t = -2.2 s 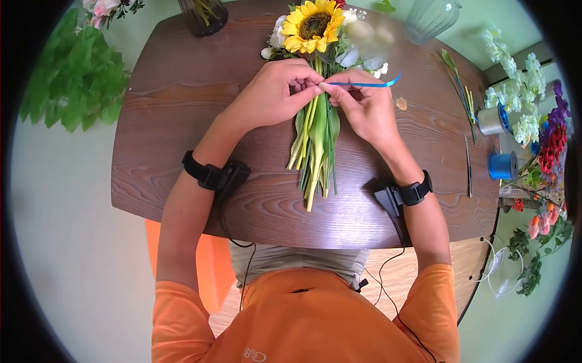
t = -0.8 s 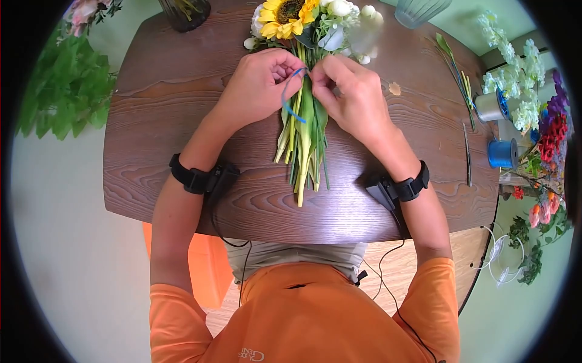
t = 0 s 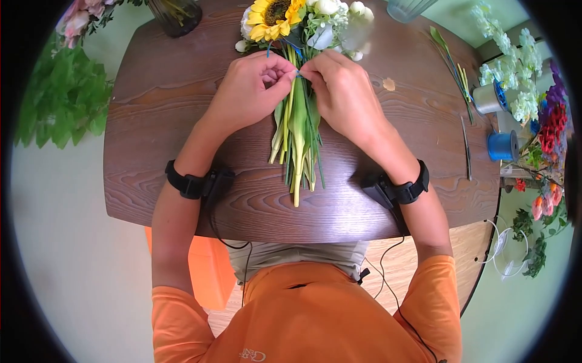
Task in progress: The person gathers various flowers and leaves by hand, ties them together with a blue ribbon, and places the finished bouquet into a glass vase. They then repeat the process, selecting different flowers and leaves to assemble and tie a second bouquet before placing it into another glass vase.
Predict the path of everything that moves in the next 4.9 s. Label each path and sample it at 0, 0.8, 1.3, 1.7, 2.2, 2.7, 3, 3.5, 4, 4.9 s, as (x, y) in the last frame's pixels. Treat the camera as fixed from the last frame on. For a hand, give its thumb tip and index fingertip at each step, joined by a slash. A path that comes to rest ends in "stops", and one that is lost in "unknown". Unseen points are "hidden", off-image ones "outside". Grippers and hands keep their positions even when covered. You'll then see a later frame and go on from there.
sunflower and white flower bouquet: (297, 49) (297, 49) (297, 49) (297, 49) (297, 49) (297, 49) (301, 43) (299, 34) (331, 61) (453, 79)
blue ribbon piece: (298, 73) (302, 76) (301, 74) (303, 73) (299, 71) (309, 76) (307, 76) (299, 75) (344, 217) (463, 137)
left hand: (293, 75)/(291, 72) (291, 77)/(296, 75) (289, 76)/(295, 73) (284, 68)/(289, 65) (275, 68)/(275, 66) (275, 70)/(260, 73) (324, 101)/(294, 98) (320, 101)/(312, 89) (357, 239)/(368, 204) (362, 104)/(350, 73)
right hand: (315, 76)/(312, 71) (301, 88)/(316, 75) (310, 82)/(317, 77) (327, 77)/(304, 46) (333, 86)/(318, 67) (365, 89)/(372, 73) (351, 101)/(352, 108) (362, 96)/(337, 99) (350, 205)/(327, 176) (474, 107)/(464, 121)

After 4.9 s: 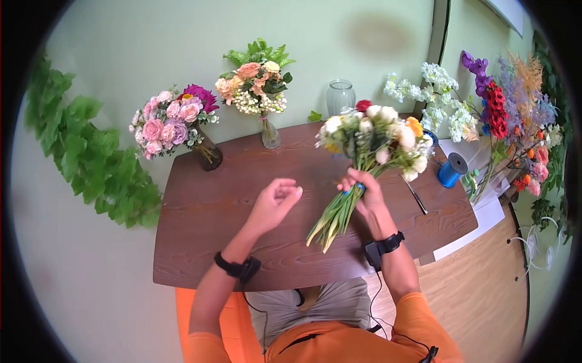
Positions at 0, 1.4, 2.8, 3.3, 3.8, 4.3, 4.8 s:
sunflower and white flower bouquet: (370, 156) (376, 170) (278, 60) (293, 79) (299, 92) (289, 110) (290, 143)
blue ribbon piece: (356, 187) (369, 207) (257, 119) (269, 132) (275, 143) (270, 160) hidden
clear ribbed glass vase: (340, 97) (321, 122) (286, 198) stops
left hand: (298, 194)/(295, 183) (340, 118)/(320, 107) (294, 152)/(284, 132) (301, 153)/(292, 150) (300, 166)/(293, 158) (297, 177)/(290, 155) (280, 179)/(276, 160)
right hand: (353, 170)/(352, 179) (377, 198)/(359, 196) (241, 87)/(248, 98) (252, 107)/(259, 114) (260, 119)/(266, 127) (260, 140)/(264, 148) (293, 172)/(287, 145)

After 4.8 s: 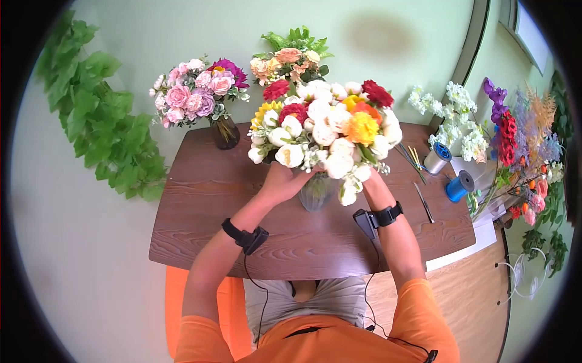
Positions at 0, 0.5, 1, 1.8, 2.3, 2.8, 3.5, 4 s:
sunflower and white flower bouquet: (322, 134) (324, 144) (326, 145) (330, 144) (335, 139) (338, 142) (324, 120) (317, 146)
clear ribbed glass vase: (315, 191) (320, 193) (320, 195) (319, 196) (322, 193) (323, 186) (324, 174) hidden
left hand: (312, 168)/(310, 148) (324, 185)/(325, 161) (318, 187)/(321, 165) (326, 194)/(327, 175) (322, 193)/(320, 170) (328, 186)/(326, 162) (336, 192)/(312, 148) (323, 194)/(307, 162)
right hand: (325, 163)/(321, 136) (329, 167)/(328, 149) (335, 172)/(335, 155) (316, 184)/(323, 159) (329, 172)/(346, 148) (328, 177)/(341, 165) (343, 152)/(345, 141) (325, 193)/(335, 166)

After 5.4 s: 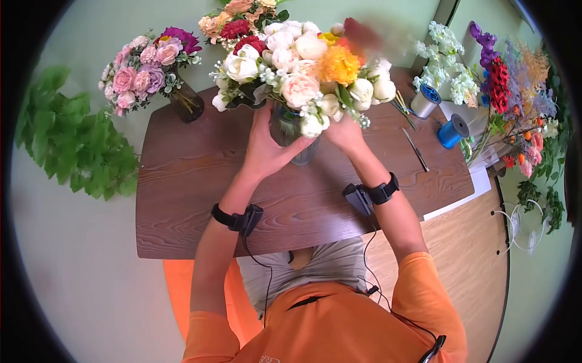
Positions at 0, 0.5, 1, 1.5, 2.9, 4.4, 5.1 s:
sunflower and white flower bouquet: (302, 80) (303, 83) (302, 81) (304, 76) (302, 86) (346, 19) (342, 19)
clear ribbed glass vase: (295, 136) (296, 142) (296, 136) (301, 139) (307, 142) (336, 66) (336, 64)
left hand: (311, 139)/(281, 99) (309, 141)/(287, 105) (314, 142)/(287, 106) (284, 122)/(282, 117) (268, 146)/(259, 127) (269, 150)/(273, 151) (270, 150)/(274, 151)
right hand: (307, 109)/(313, 93) (320, 112)/(319, 91) (303, 131)/(311, 106) (316, 112)/(322, 96) (285, 145)/(303, 113) (325, 60)/(353, 41) (324, 62)/(361, 41)

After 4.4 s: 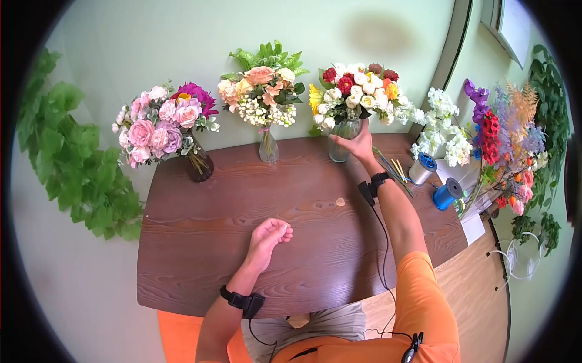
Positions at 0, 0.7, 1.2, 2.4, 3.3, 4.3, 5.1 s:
pink and magenta flower bouquet: (166, 123) (166, 123) (166, 123) (162, 130) (218, 203) (225, 213) (194, 163)
dark purple glass vase: (197, 163) (197, 163) (197, 163) (200, 166) hidden hidden (265, 234)
left hand: (283, 227)/(286, 227) (284, 227)/(287, 227) (273, 221)/(277, 220) (195, 141)/(182, 137) (219, 233)/(220, 220) (252, 232)/(242, 223) (273, 215)/(254, 203)
right hand: (335, 137)/(360, 117) (334, 140)/(368, 118) (300, 181)/(301, 179) (288, 209)/(286, 209) (285, 214)/(283, 212) (257, 223)/(245, 204) (246, 181)/(233, 161)

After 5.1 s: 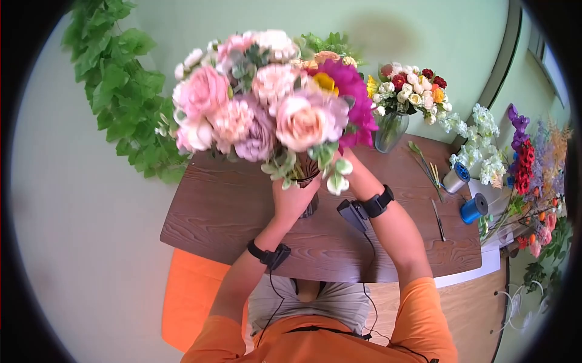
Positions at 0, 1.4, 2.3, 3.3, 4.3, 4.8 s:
pink and magenta flower bouquet: (268, 109) (344, 151) (336, 168) (322, 187) (324, 183) (313, 187)
dark purple glass vase: (307, 191) (248, 117) stops
left hand: (319, 176)/(305, 162) (258, 105)/(242, 99) (306, 227)/(306, 217) (315, 237)/(318, 230) (300, 231)/(322, 234) (317, 241)/(325, 239)
right hand: (303, 138)/(296, 119) (339, 196)/(339, 187) (336, 198)/(321, 196) (327, 227)/(328, 230) (321, 215)/(314, 224) (328, 222)/(329, 224)

